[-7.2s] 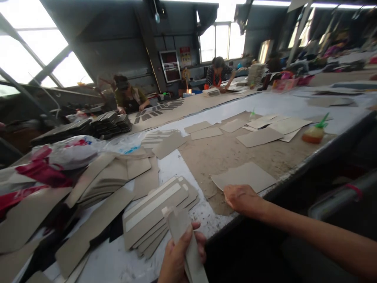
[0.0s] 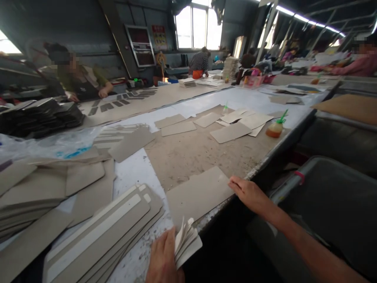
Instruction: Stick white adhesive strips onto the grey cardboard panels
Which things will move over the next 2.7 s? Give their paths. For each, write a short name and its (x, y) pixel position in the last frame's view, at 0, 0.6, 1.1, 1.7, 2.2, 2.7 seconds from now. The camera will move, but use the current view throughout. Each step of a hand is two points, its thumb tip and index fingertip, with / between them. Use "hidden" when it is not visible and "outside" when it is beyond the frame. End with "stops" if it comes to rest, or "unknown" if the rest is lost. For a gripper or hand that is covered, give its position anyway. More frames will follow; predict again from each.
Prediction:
bundle of white adhesive strips: (184, 246) (157, 235) (162, 229) (163, 227) (164, 224) (163, 224)
white adhesive strip: (253, 204) (191, 186) (192, 184) (193, 185) stops
left hand: (164, 258)/(173, 228) (161, 229)/(174, 215) (164, 225)/(174, 212) (164, 226)/(175, 208) (166, 223)/(176, 213) (164, 225)/(175, 216)
right hand: (229, 183)/(230, 189) (174, 191)/(179, 192) (174, 190)/(178, 191) (174, 191)/(177, 191) (174, 191)/(179, 191) (179, 194)/(179, 192)

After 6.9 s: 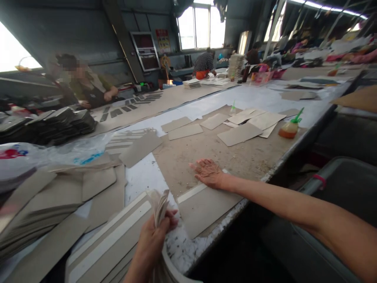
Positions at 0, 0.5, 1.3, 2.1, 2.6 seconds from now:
bundle of white adhesive strips: (162, 244) outside outside (178, 275) (182, 267)
white adhesive strip: hidden hidden outside (208, 205) (208, 202)
left hand: (174, 215)/(175, 214) (171, 244)/(171, 251) (180, 259)/(181, 266) (188, 256)/(197, 228) (192, 251)/(200, 227)
right hand: (198, 176)/(192, 165) outside/(184, 279) (199, 279)/outside (201, 208)/(207, 205) (203, 204)/(208, 202)

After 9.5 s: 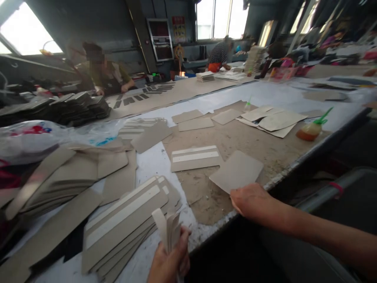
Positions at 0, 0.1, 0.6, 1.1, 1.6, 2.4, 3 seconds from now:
bundle of white adhesive strips: hidden (169, 261) outside outside (211, 264) (180, 227) (179, 226)
grey cardboard panel: (237, 173) (233, 184) (215, 195) stops
white adhesive strip: hidden hidden hidden (177, 240) (228, 211) (212, 185) (208, 185)
right hand: (235, 200)/(236, 202) (224, 215)/(226, 217) (168, 244)/(170, 250) (174, 263)/(189, 255) (221, 171)/(224, 180) (189, 191)/(191, 191) (188, 191)/(191, 189)

